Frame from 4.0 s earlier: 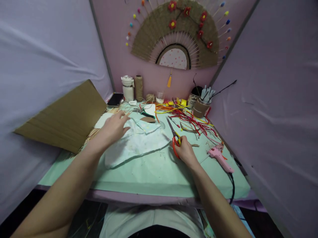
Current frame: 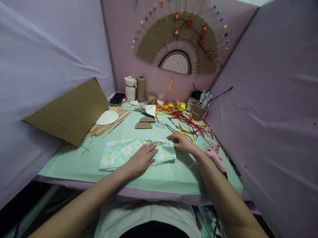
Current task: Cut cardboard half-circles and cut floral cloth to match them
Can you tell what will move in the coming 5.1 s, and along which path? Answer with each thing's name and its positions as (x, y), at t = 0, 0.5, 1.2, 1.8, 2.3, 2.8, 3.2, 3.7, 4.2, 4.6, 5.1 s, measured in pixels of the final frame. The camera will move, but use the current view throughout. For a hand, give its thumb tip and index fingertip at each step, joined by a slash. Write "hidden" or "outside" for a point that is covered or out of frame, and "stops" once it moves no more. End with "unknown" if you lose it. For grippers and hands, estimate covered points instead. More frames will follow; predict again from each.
floral cloth: (139, 153) (140, 152) (142, 154) (143, 154) (143, 155) (140, 154) (147, 154) stops
left hand: (154, 159)/(159, 151) (156, 160)/(161, 153) (131, 138)/(129, 140) (135, 162)/(137, 151) (136, 149)/(140, 145) (118, 144)/(115, 137) (116, 144)/(116, 139) (117, 145)/(117, 137) (114, 141)/(119, 140) stops
right hand: (171, 144)/(166, 139) (178, 136)/(175, 135) (153, 162)/(153, 146) (150, 160)/(148, 150) (138, 150)/(135, 144) (149, 157)/(149, 143) (120, 155)/(123, 150) (125, 153)/(125, 151) (115, 160)/(117, 161) (119, 168)/(119, 164) (120, 163)/(121, 166)

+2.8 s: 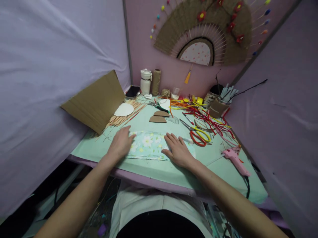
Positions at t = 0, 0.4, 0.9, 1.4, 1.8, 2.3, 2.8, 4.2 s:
floral cloth: (154, 145) (161, 147) (162, 148) (161, 146) (161, 147) (162, 146) (158, 145) (158, 145)
left hand: (134, 134)/(131, 127) (133, 134)/(132, 129) (134, 134)/(134, 127) (130, 130)/(135, 131) (130, 132)/(134, 132) (130, 130)/(134, 130) (124, 125)/(130, 124) (137, 128)/(138, 127)
right hand: (163, 149)/(163, 136) (136, 144)/(139, 140) (141, 143)/(141, 141) (132, 148)/(133, 150) (135, 156)/(135, 153) (136, 152)/(137, 154) (159, 139)/(156, 137) (180, 133)/(178, 131)

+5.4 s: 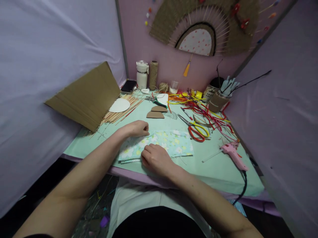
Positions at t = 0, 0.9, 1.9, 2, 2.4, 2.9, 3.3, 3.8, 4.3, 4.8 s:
left hand: (147, 133)/(146, 133) (155, 146)/(158, 137) (180, 145)/(184, 143) (179, 146)/(185, 141) (180, 146)/(188, 140) (178, 143)/(183, 138) (180, 149)/(187, 142) (172, 142)/(173, 140) (153, 133)/(154, 129) (132, 129)/(131, 130)
right hand: (144, 155)/(145, 158) (181, 143)/(178, 137) (186, 130)/(183, 130) (185, 130)/(184, 130) (183, 130)/(183, 129) (187, 135)/(185, 129) (188, 128)/(185, 129) (178, 138)/(174, 134) (175, 142)/(174, 132) (145, 152)/(142, 149)

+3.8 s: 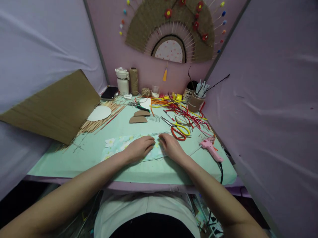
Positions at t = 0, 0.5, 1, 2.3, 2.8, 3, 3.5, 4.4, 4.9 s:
floral cloth: (139, 147) (140, 148) (137, 149) (133, 151) (138, 150) (137, 150) (138, 149) (140, 147) (140, 147)
brown cardboard half-circle: (138, 120) (138, 120) (138, 120) (138, 120) (138, 120) (138, 120) (138, 120) (138, 119) (151, 128)
left hand: (154, 146)/(156, 143) (134, 139)/(137, 135) (113, 137)/(113, 139) (109, 140)/(109, 139) (133, 152)/(137, 145) (132, 154)/(135, 143) (131, 155)/(133, 141) (140, 124)/(135, 113) (149, 135)/(148, 122)
right hand: (160, 141)/(157, 137) (157, 145)/(156, 136) (126, 160)/(124, 157) (133, 162)/(131, 166) (146, 150)/(147, 137) (147, 151)/(150, 135) (146, 152)/(149, 136) (150, 150)/(158, 135) (167, 144)/(171, 131)

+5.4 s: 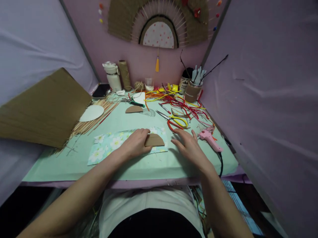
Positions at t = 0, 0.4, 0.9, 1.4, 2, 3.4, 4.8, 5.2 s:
brown cardboard half-circle: (153, 140) (153, 141) (152, 139) (154, 140) (151, 140) (135, 120) stops
left hand: (151, 145)/(151, 136) (155, 154)/(156, 144) (151, 143)/(154, 143) (161, 149)/(160, 136) (159, 148)/(157, 135) (149, 136)/(150, 135) (96, 131)/(96, 132) (98, 138)/(102, 135)
right hand: (173, 139)/(172, 130) (169, 149)/(166, 148) (172, 133)/(170, 134) (173, 147)/(169, 142) (168, 148)/(168, 149) (161, 134)/(162, 128) (166, 129)/(163, 130) (166, 130)/(163, 131)

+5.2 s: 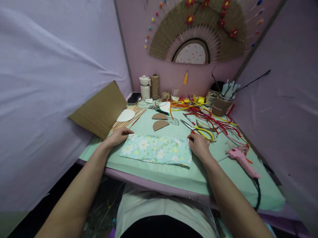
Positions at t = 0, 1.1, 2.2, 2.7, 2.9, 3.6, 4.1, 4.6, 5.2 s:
floral cloth: (157, 149) (162, 124) (155, 149) stops
left hand: (130, 135)/(133, 134) (124, 123)/(126, 122) (147, 152)/(140, 138) (131, 153)/(133, 153) (130, 152)/(133, 153) (123, 154)/(118, 144) (124, 151)/(123, 141) (121, 154)/(122, 144) (124, 157)/(129, 153)
right hand: (190, 140)/(187, 140) (201, 123)/(200, 123) (162, 152)/(164, 140) (135, 136)/(135, 136) stops

